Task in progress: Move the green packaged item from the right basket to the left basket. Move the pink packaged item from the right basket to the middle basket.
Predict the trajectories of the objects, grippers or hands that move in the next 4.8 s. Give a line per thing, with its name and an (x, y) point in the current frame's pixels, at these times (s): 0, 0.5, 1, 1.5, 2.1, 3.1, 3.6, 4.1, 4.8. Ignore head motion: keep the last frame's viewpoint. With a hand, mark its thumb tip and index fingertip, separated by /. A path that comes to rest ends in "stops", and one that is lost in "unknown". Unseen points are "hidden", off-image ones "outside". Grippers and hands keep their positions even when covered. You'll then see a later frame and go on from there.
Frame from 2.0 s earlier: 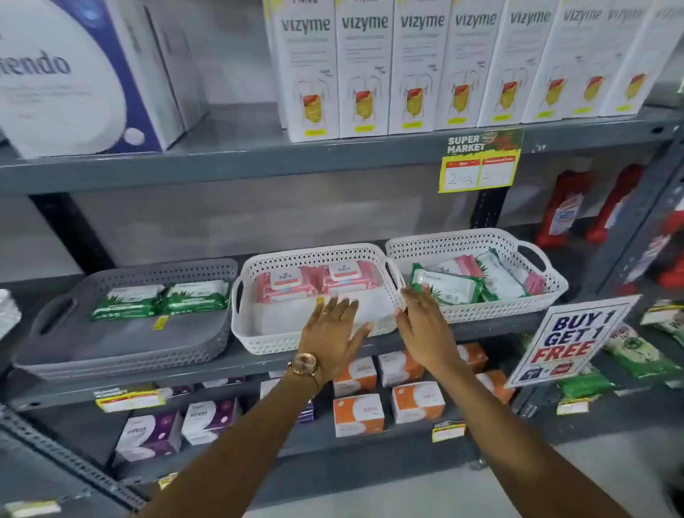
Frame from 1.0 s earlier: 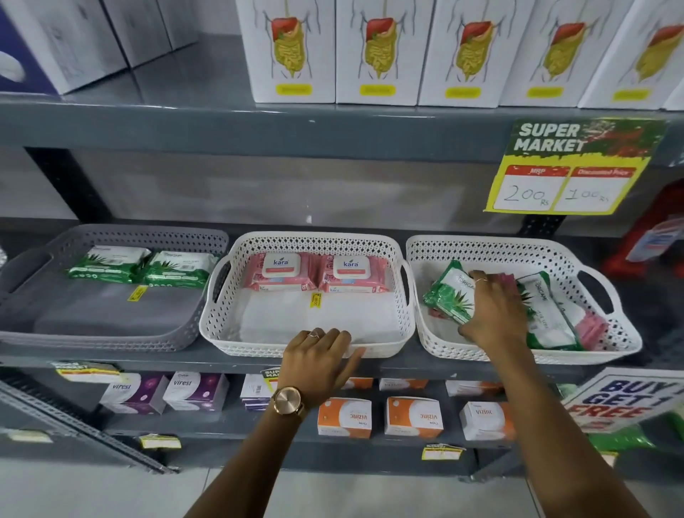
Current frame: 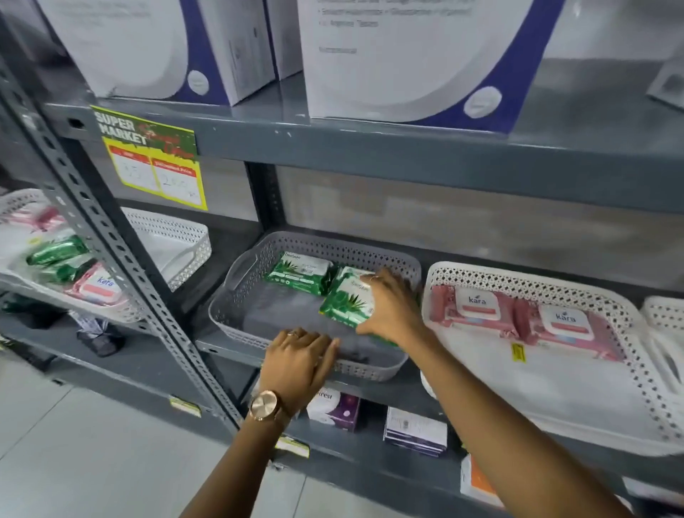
green wipes pack: (354, 301) (352, 320) stops
green wipes pack: outside outside outside outside outside (304, 281) (284, 299) stops
left hand: (334, 341)/(325, 358) (397, 343)/(387, 345) (622, 436)/(582, 436) outside/(657, 455) outside/(641, 450) (330, 367)/(320, 355) (332, 365)/(321, 348) (561, 435)/(534, 369) (638, 438)/(592, 428)
right hand: (354, 333)/(362, 276) (392, 300)/(404, 270) outside/(682, 333) outside outside (312, 320)/(316, 254) (294, 296)/(308, 258) (561, 318)/(566, 286) outside

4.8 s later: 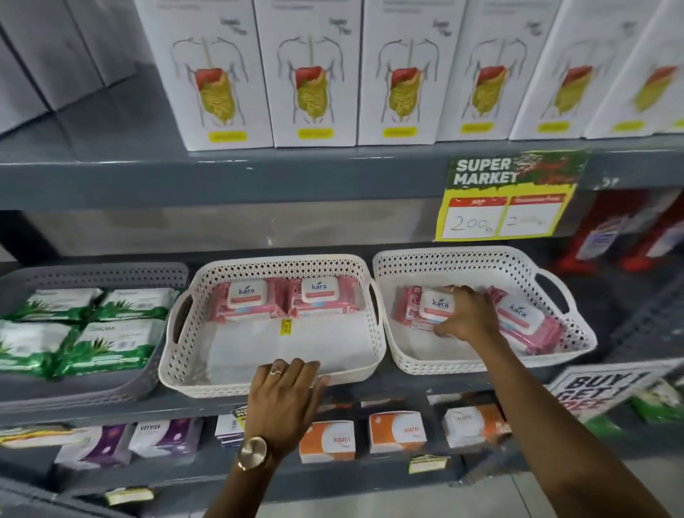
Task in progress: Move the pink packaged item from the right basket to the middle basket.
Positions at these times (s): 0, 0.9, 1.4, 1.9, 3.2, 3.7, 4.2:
pink Kara wipes pack: (432, 308) (231, 327) (236, 335) (236, 335) (236, 339) (240, 347) (241, 349)
pink Kara wipes pack: (524, 320) (524, 320) (524, 320) (512, 318) (306, 331) (311, 342) (319, 341)
left hand: (321, 373)/(313, 375) (232, 395)/(226, 383) (298, 369)/(288, 359) (350, 376)/(333, 377) (261, 346)/(261, 312) (249, 359)/(258, 331) (261, 304)/(252, 277)
right hand: (435, 334)/(447, 297) (220, 361)/(242, 301) (336, 283)/(348, 267) (492, 332)/(521, 294) (305, 345)/(301, 310) (323, 351)/(315, 323) (292, 301)/(303, 271)

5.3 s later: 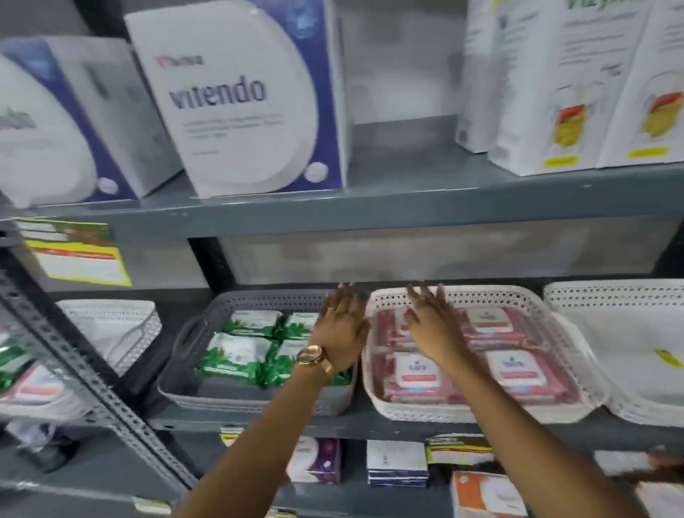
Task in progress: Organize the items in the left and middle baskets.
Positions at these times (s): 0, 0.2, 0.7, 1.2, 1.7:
green wipes pack: (291, 363) (308, 362) (317, 373) (302, 372) (312, 375)
green wipes pack: (235, 357) (229, 356) (241, 371) (238, 371) (239, 378)
left hand: (365, 317)/(363, 287) (266, 336)/(263, 312) (234, 367)/(238, 348) (238, 347)/(220, 318) (264, 341)/(257, 314)
right hand: (407, 309)/(409, 285) (306, 336)/(304, 322) (295, 381)/(298, 353) (282, 352)/(293, 335) (279, 337)/(299, 314)

